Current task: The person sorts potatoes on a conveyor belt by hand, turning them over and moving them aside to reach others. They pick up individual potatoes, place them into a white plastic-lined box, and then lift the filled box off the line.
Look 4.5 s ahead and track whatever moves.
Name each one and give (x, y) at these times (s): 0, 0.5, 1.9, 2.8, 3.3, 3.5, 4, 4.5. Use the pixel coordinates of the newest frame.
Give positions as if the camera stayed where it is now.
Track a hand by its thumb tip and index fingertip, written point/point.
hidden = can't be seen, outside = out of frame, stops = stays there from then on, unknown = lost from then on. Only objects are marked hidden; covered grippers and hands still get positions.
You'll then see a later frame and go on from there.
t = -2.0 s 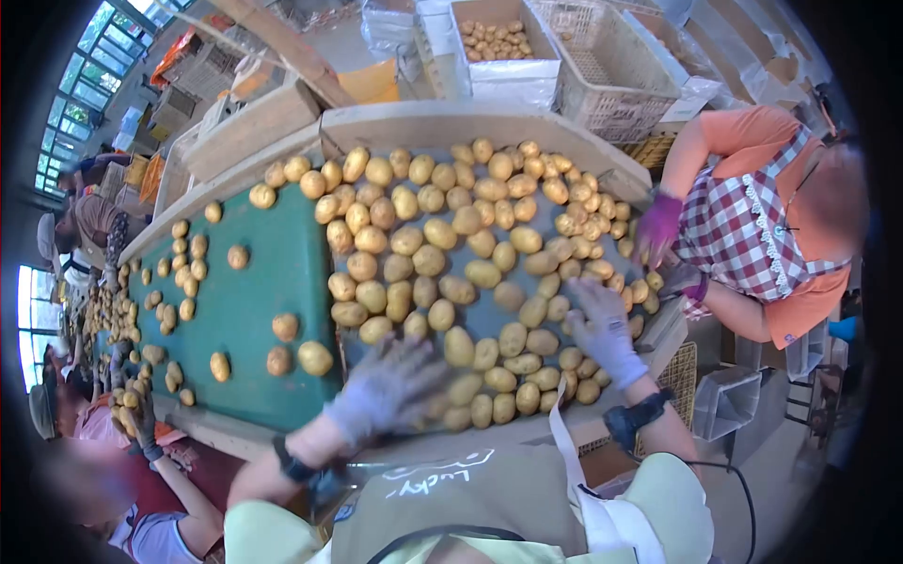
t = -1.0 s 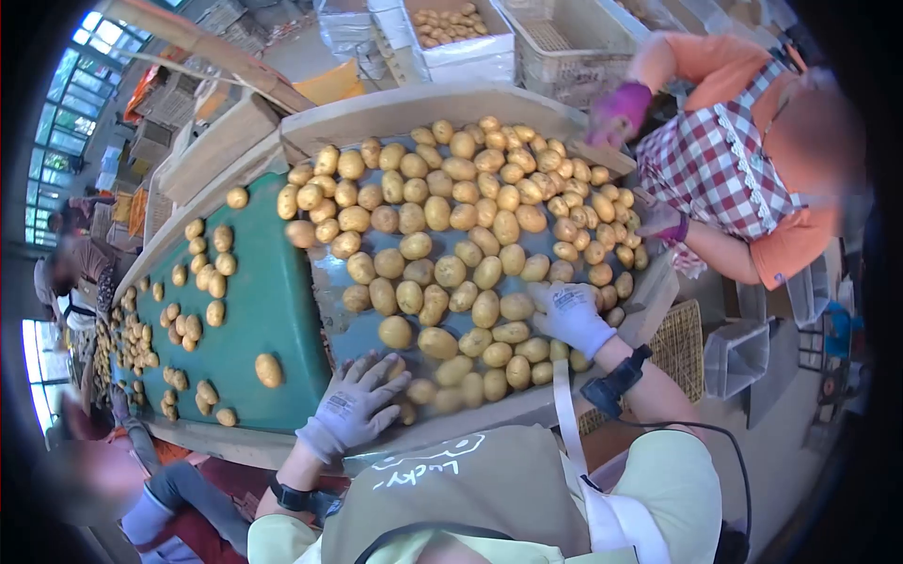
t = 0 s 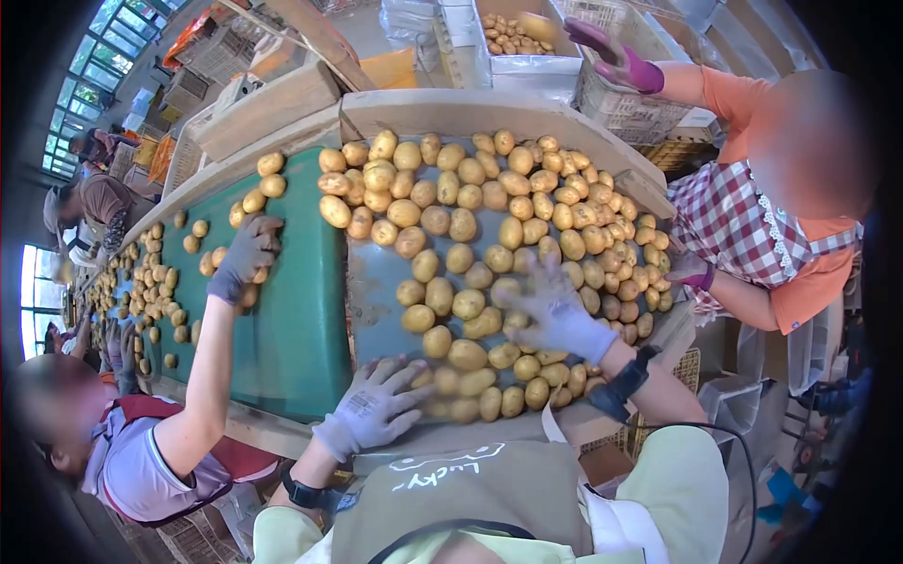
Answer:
left hand: (415, 414)/(432, 387) (413, 405)/(429, 381) (414, 373)/(428, 340) (408, 371)/(425, 338) (400, 375)/(415, 340) (377, 379)/(393, 346) (327, 390)/(343, 366) (295, 394)/(306, 388)
right hand: (521, 311)/(518, 280) (481, 292)/(472, 283) (424, 136)/(418, 123) (484, 252)/(473, 226) (471, 118)/(463, 87) (428, 282)/(420, 253) (378, 209)/(355, 196) (322, 344)/(319, 331)

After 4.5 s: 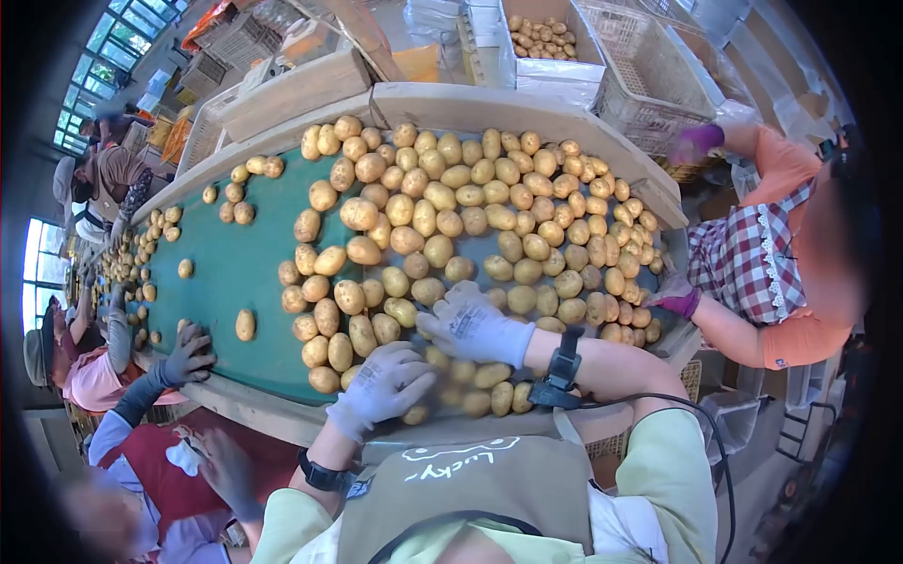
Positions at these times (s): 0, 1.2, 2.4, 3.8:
white plastic-lined box of potatoes: hidden hidden (661, 407) (643, 336)
left hand: (428, 381)/(433, 375) (430, 388)/(435, 378) (441, 403)/(449, 379) (610, 360)/(606, 358)
right hand: (438, 335)/(433, 324) (511, 171)/(516, 127) (583, 419)/(590, 409) (654, 328)/(660, 325)

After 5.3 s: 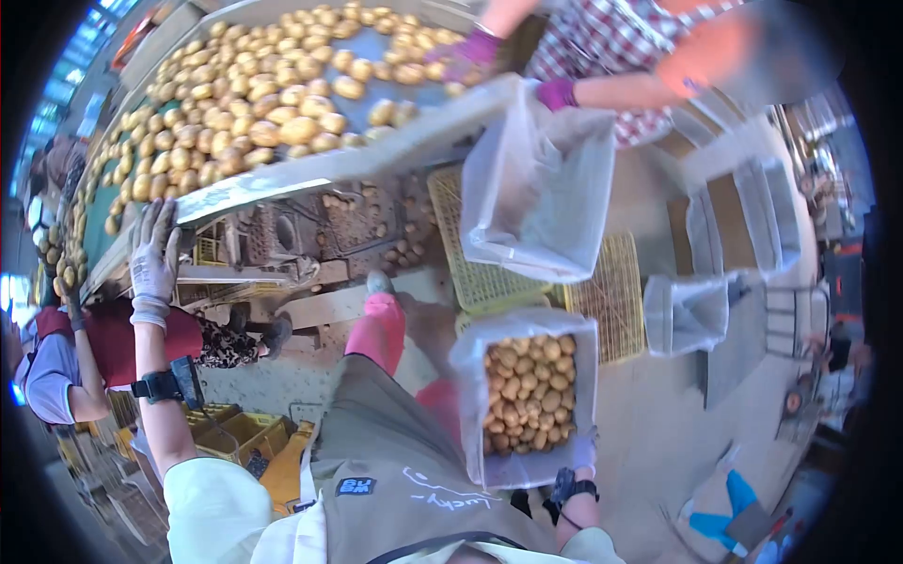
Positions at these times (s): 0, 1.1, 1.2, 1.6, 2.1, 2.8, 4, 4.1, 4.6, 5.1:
white plastic-lined box of potatoes: (526, 395) (244, 77) stops
left hand: (172, 232)/(168, 198) (136, 191)/(139, 201) (138, 188)/(140, 198) (140, 187)/(138, 197) (132, 192)/(138, 198) (131, 191)/(137, 191) (119, 192)/(122, 190) stops
right hand: (573, 431)/(593, 428) (374, 92)/(391, 73) (371, 97)/(372, 71) outside (409, 23)/(417, 23) outside (195, 149)/(203, 142) (229, 116)/(237, 117) (259, 113)/(241, 103) outside

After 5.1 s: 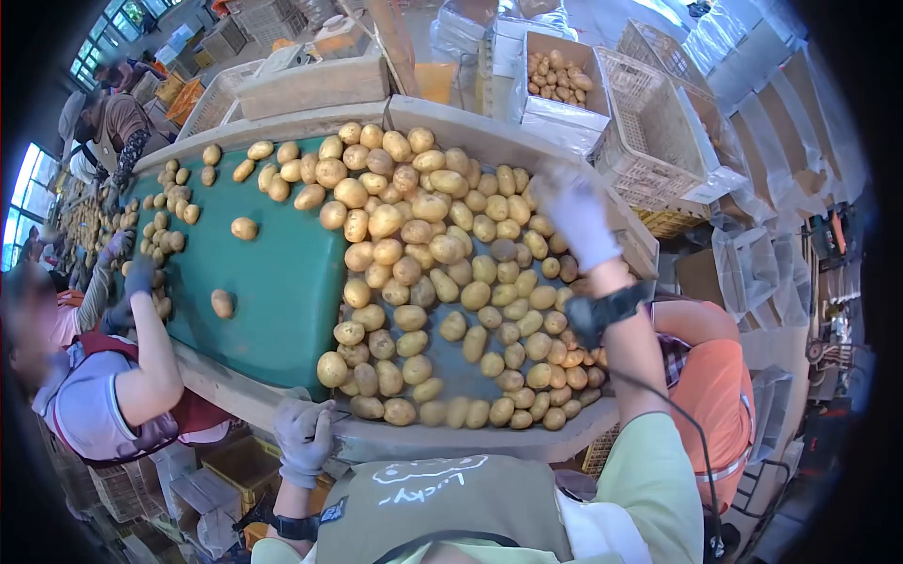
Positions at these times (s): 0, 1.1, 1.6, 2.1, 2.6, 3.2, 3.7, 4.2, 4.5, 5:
left hand: (325, 412)/(331, 407) (442, 384)/(435, 332) (429, 348)/(430, 333) (439, 359)/(443, 360) (441, 367)/(432, 374) (357, 380)/(371, 355) (368, 409)/(373, 394) (359, 413)/(359, 398) stops
right hand: (531, 185)/(540, 167) (450, 329)/(444, 322) (440, 375)/(441, 320) (469, 354)/(425, 335) (474, 348)/(433, 334) (511, 353)/(526, 320) (520, 386)/(526, 386) (463, 336)/(475, 304) (457, 352)/(465, 318) (416, 372)/(419, 352)

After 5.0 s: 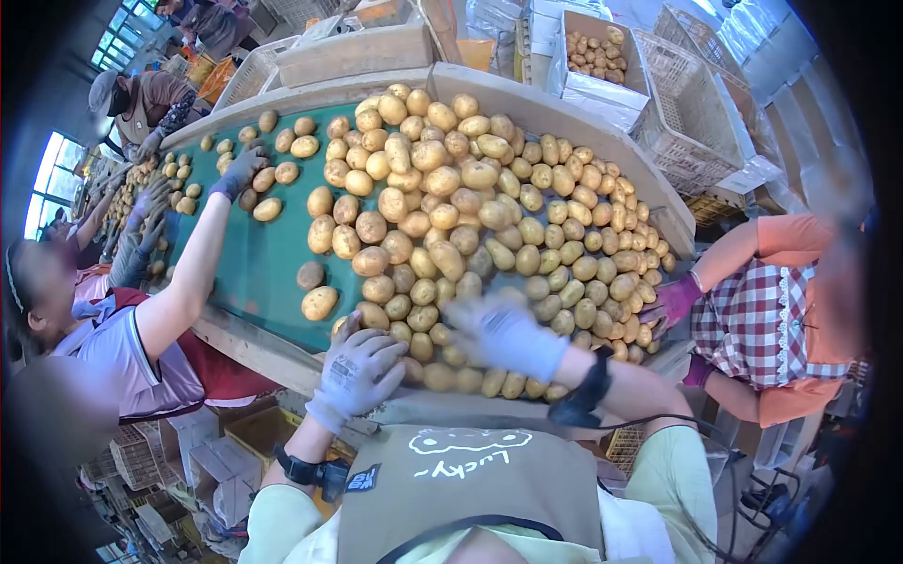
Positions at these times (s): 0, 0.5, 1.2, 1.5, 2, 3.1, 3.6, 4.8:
yellow potato: hidden (484, 300) (656, 28) hidden hidden hidden hidden hidden
left hand: (400, 365)/(404, 348) (399, 370)/(402, 352) (400, 365)/(402, 347) (394, 357)/(393, 340) (392, 359)/(391, 341) (377, 315)/(398, 283) (389, 316)/(411, 287) (389, 338)/(399, 310)
right hand: (461, 327)/(465, 307) (484, 304)/(465, 310) (630, 37)/(654, 13) (683, 112)/(703, 87) (537, 290)/(528, 248) (528, 321)/(543, 275) (529, 317)/(531, 291) (492, 366)/(481, 335)

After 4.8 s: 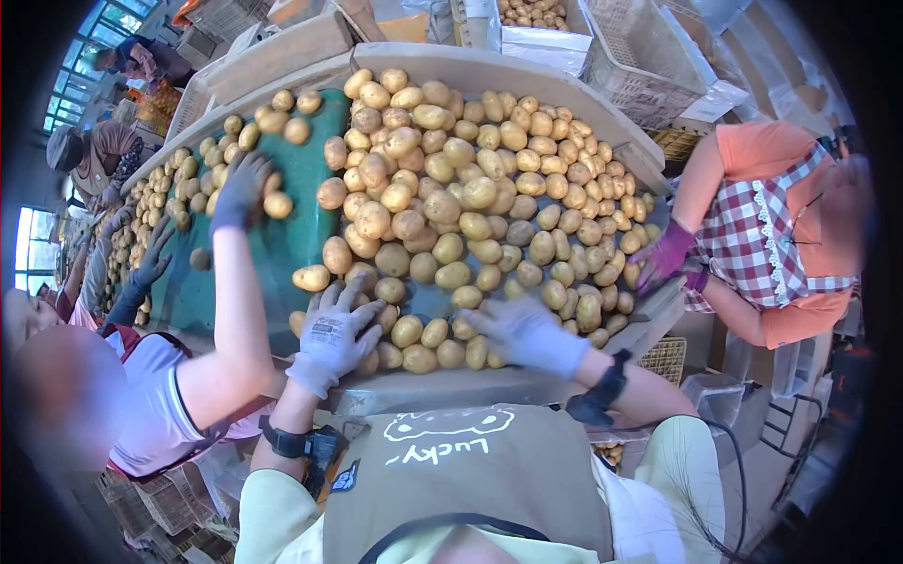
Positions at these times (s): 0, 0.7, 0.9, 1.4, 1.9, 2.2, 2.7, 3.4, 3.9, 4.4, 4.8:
yellow potato: hidden hidden hidden hidden hidden hidden hidden (393, 336) (359, 320) (404, 325) (416, 338)
left hand: (376, 332)/(381, 302) (376, 337)/(377, 309) (376, 337)/(378, 308) (377, 332)/(376, 308) (355, 343)/(353, 322) (352, 344)/(350, 329) (374, 355)/(358, 336) (351, 333)/(349, 315) (355, 349)/(346, 320) (386, 329)/(384, 329) (400, 333)/(399, 332)
right hand: (484, 340)/(468, 311) (488, 335)/(486, 304) (508, 285)/(492, 247) (510, 312)/(491, 273) (496, 244)/(504, 203) (478, 316)/(465, 292) (400, 348)/(401, 320) (384, 351)/(380, 313) (359, 343)/(350, 299) (399, 349)/(390, 307) (401, 352)/(405, 319)

